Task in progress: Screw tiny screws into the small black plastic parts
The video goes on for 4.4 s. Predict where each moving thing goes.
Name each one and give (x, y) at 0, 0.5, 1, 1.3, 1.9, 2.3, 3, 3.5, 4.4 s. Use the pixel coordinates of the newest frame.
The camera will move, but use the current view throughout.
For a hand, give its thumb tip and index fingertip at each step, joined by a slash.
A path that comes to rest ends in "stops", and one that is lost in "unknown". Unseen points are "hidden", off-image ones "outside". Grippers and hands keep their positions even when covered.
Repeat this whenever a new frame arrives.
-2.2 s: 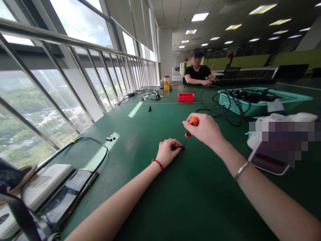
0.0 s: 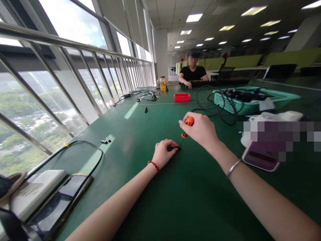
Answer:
right hand: (180, 123)/(186, 126) (180, 126)/(183, 126) (180, 125)/(184, 130) (179, 126)/(183, 131) (179, 126)/(183, 131) (180, 125)/(184, 130) (174, 125)/(181, 129) (174, 127)/(179, 129) (173, 131)/(177, 127)

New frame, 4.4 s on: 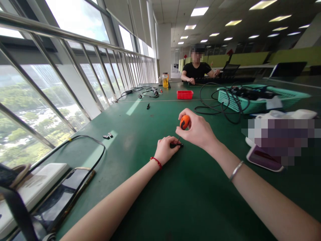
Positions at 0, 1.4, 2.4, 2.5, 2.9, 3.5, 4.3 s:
orange and black screwdriver: (184, 126) (185, 128) (182, 129) (182, 125) (184, 126) (181, 133) (188, 141)
right hand: (177, 127)/(181, 123) (174, 123)/(182, 126) (176, 127)/(179, 127) (176, 129)/(179, 125) (176, 127)/(180, 127) (173, 134)/(178, 138) (185, 147)/(182, 144)

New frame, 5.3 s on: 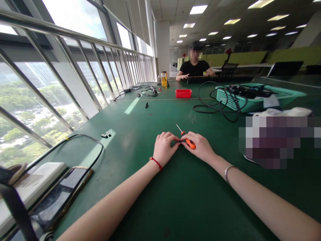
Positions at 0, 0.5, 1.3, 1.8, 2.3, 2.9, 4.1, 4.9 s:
orange and black screwdriver: (187, 139) (193, 135) stops
small black plastic part: (178, 141) (178, 145) (117, 139) (120, 140) stops
left hand: (179, 143)/(179, 142) (179, 148)/(181, 148) (121, 140)/(120, 140) stops
right hand: (183, 143)/(181, 141) (189, 137)/(187, 137) (189, 139)/(186, 139) stops

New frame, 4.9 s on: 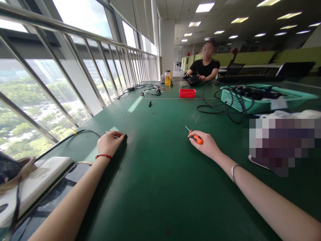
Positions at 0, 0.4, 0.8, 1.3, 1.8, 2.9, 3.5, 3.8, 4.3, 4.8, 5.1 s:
orange and black screwdriver: (195, 137) (195, 137) (195, 137) (195, 137) (195, 136) (195, 137) (195, 137) (195, 137) (195, 135) (203, 129) (204, 128)
small black plastic part: (123, 137) (123, 137) (123, 137) (123, 137) (123, 137) (124, 137) (125, 136) (126, 137) (167, 142) (178, 143) (179, 143)
left hand: (124, 135)/(122, 137) (124, 136)/(122, 137) (124, 136)/(122, 137) (124, 136)/(123, 137) (123, 136)/(122, 137) (124, 136)/(123, 137) (125, 136)/(123, 137) (125, 136)/(124, 137) (170, 144)/(171, 144) (181, 145)/(181, 144) (182, 145)/(183, 143)
right hand: (191, 140)/(189, 139) (191, 140)/(189, 139) (191, 140)/(189, 139) (191, 140)/(189, 139) (191, 140)/(189, 139) (191, 140)/(189, 139) (191, 141)/(189, 139) (191, 140)/(189, 139) (193, 140)/(189, 137) (201, 123)/(206, 129) (203, 120)/(208, 127)

